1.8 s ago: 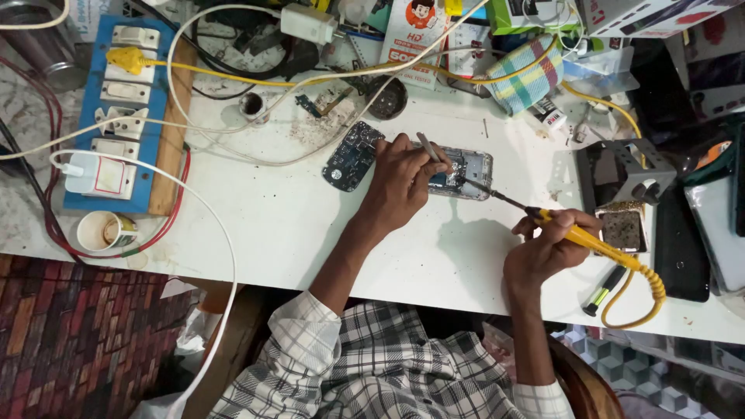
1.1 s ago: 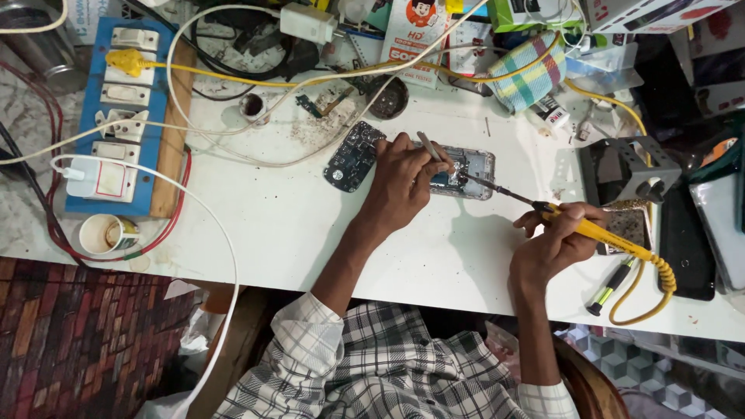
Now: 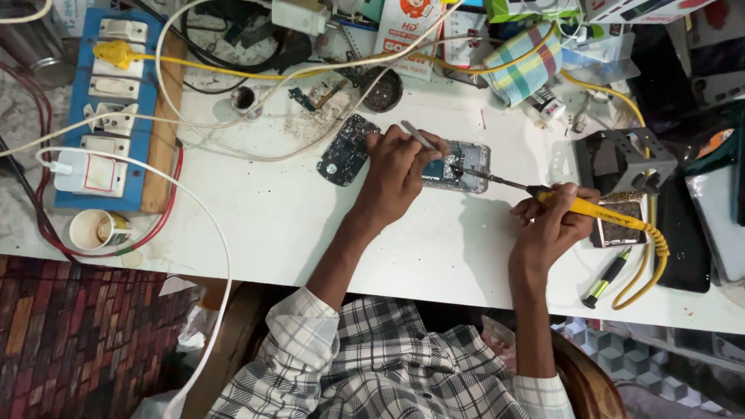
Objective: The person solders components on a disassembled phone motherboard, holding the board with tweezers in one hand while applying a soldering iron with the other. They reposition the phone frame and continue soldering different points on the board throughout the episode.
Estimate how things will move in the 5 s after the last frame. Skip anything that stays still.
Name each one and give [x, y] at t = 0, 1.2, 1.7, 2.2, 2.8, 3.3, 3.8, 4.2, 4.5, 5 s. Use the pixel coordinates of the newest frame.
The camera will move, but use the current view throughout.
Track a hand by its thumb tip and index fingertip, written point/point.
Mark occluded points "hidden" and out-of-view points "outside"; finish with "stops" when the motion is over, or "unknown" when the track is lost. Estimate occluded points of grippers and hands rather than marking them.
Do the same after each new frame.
right hand: [573, 185]/[557, 197] [580, 179]/[559, 190] [581, 183]/[562, 194] [579, 179]/[561, 191] [578, 182]/[562, 191] [587, 184]/[568, 194] [583, 193]/[565, 207] [583, 198]/[566, 207] stops

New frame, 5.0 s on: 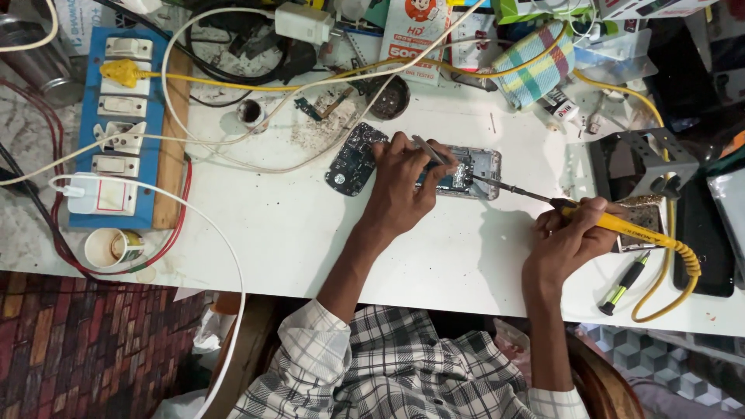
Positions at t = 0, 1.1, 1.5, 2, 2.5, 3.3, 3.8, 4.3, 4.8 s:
yellow soldering iron: [573, 211] [568, 205] [565, 204] [566, 203] [565, 184] [572, 169] [575, 203] [573, 220] [571, 219]
right hand: [603, 202]/[583, 211] [591, 196]/[578, 202] [590, 192]/[582, 199] [590, 189]/[576, 200] [572, 164]/[563, 179] [578, 148]/[569, 163] [608, 192]/[585, 205] [611, 216]/[580, 221] [602, 207]/[573, 221]

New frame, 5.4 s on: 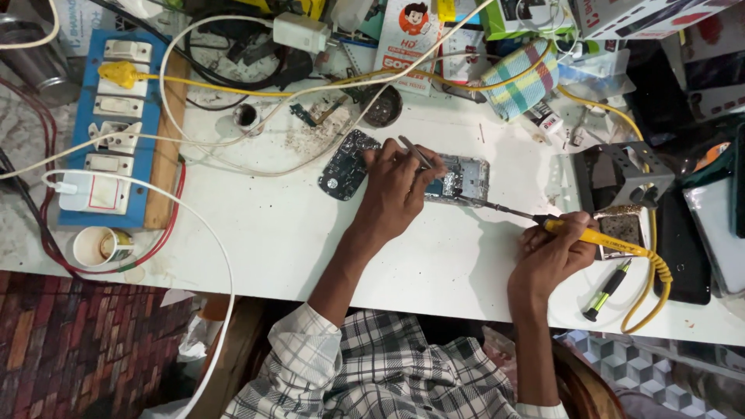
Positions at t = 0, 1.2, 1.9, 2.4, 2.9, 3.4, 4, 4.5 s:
yellow soldering iron: [556, 226] [562, 224] [568, 229] [565, 228] [566, 234] [562, 236] [564, 248] [563, 249]
metal tweezers: [419, 155] [376, 159] [413, 179] [402, 183] [408, 225] [420, 181] [387, 196] [413, 229]
phone frame with blue motherboard: [445, 178] [437, 178] [459, 191] [455, 191] [449, 213] stops
left hand: [437, 170]/[440, 170] [397, 170]/[393, 168] [429, 191]/[436, 181] [409, 198]/[415, 194] [434, 232]/[437, 225] [435, 191]/[443, 192] [410, 196]/[411, 193] [433, 229]/[435, 221]
right hand: [587, 214]/[558, 229] [596, 220]/[567, 224] [600, 224]/[570, 229] [600, 225]/[569, 228] [604, 229]/[576, 235] [596, 228]/[573, 238] [596, 243]/[582, 246] [598, 241]/[583, 248]

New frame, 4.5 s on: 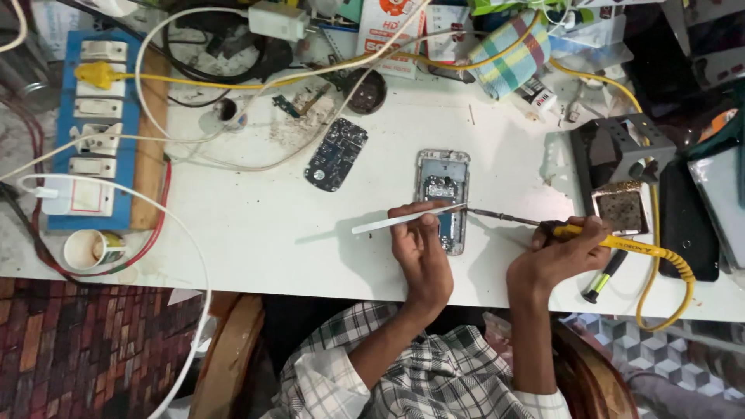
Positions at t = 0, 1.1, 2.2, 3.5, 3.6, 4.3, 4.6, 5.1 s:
metal tweezers: [407, 218] [423, 144] [424, 149] [439, 161] [440, 162] [446, 162] stops
left hand: [428, 216]/[430, 208] [438, 159]/[443, 163] [439, 164]/[441, 163] [449, 186]/[450, 173] [451, 190]/[454, 176] stops
right hand: [601, 220]/[587, 228] [614, 221]/[583, 224] [616, 216]/[584, 221] [608, 214]/[580, 219] [609, 213]/[578, 221] [604, 224]/[573, 232] [602, 224]/[572, 231] [624, 240]/[589, 237]

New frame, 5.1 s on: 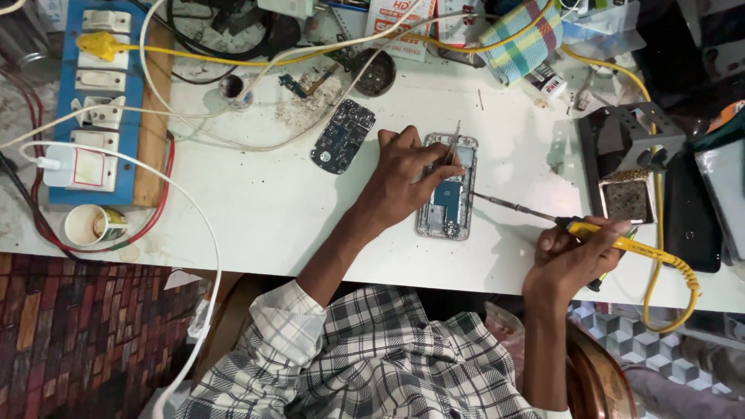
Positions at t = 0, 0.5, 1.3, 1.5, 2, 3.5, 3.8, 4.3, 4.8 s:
yellow soldering iron: [579, 228] [562, 214] [548, 209] [551, 209] [556, 213] [556, 213] [555, 212] stops
metal tweezers: [453, 145] [442, 146] [416, 121] [411, 120] [418, 113] [404, 109] [404, 120] [419, 125] [440, 135]
phone frame with blue motherboard: [447, 187] [444, 173] [430, 175] [429, 173] stops
left hand: [459, 176]/[459, 167] [450, 160]/[444, 154] [437, 153]/[431, 134] [428, 138]/[426, 131] [425, 120]/[439, 115] [421, 124]/[422, 119] [421, 138]/[430, 139] [439, 146]/[437, 138] [452, 159]/[452, 150]
right hand: [627, 231]/[590, 228] [590, 212]/[568, 212] [583, 203]/[552, 208] [587, 205]/[554, 210] [595, 208]/[563, 212] [596, 209]/[558, 214] [594, 205]/[557, 211] [593, 202]/[556, 211] [588, 201]/[553, 205]

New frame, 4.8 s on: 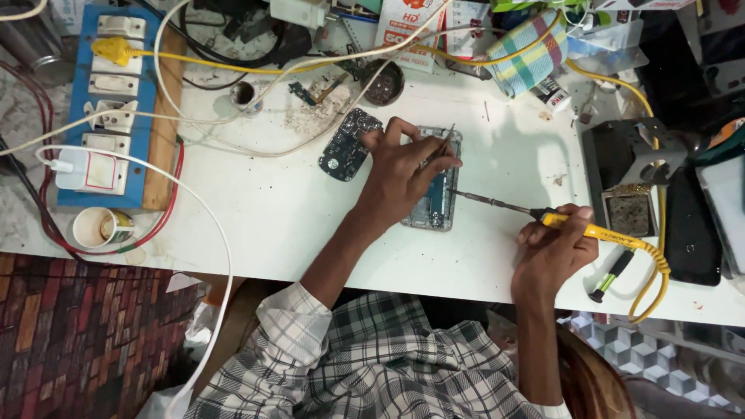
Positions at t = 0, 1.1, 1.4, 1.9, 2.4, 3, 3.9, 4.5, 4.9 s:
metal tweezers: [445, 144] [444, 133] [447, 134] [443, 130] stops
left hand: [456, 168]/[457, 159] [457, 157]/[455, 153] [459, 159]/[455, 151] [456, 156]/[451, 149] stops
right hand: [590, 212]/[555, 216] [586, 200]/[552, 207] [589, 199]/[558, 210] [582, 197]/[551, 202] [586, 196]/[553, 204] [584, 195]/[552, 206] [587, 193]/[556, 202] stops

